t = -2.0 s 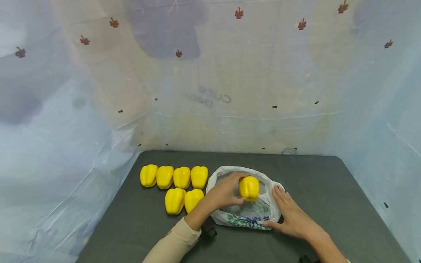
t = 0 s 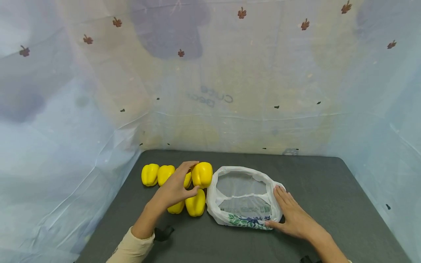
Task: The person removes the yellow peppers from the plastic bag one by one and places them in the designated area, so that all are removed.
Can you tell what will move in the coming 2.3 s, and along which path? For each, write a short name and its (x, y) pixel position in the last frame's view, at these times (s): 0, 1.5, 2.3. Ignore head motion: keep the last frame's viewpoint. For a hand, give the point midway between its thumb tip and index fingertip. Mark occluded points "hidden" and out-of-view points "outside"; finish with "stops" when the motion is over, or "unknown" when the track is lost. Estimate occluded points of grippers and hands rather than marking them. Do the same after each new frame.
yellow bell pepper: (202, 175) (163, 182) (156, 194)
left hand: (196, 176) (155, 183) (149, 194)

